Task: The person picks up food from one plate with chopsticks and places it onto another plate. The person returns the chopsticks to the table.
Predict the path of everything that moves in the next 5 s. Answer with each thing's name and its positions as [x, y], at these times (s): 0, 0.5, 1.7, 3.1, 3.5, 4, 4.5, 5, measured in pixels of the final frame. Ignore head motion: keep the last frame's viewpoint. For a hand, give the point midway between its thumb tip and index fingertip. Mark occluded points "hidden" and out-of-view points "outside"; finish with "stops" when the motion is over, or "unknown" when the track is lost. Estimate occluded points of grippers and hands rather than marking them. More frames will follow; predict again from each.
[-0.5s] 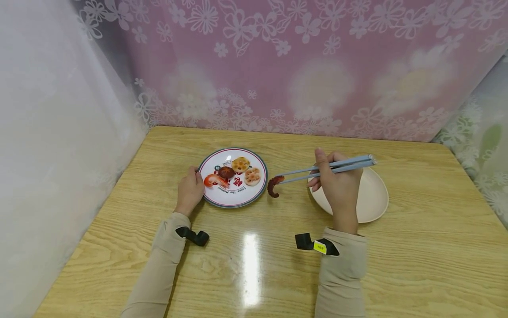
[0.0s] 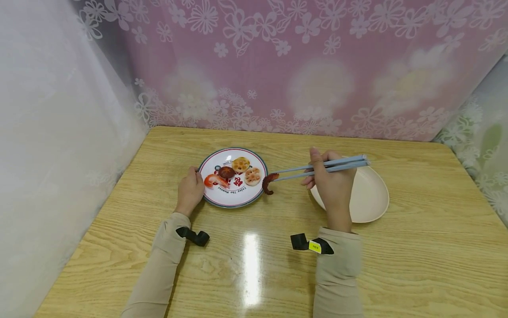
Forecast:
pair of light blue chopsticks: [321, 170] [309, 169] [280, 171] [286, 171] [285, 174] [297, 174] [311, 173] [285, 205]
dark red octopus tentacle: [268, 182] [260, 183] [240, 183] [234, 186] stops
right hand: [317, 158] [306, 159] [277, 164] [283, 162] [284, 167] [294, 161] [302, 169] [289, 204]

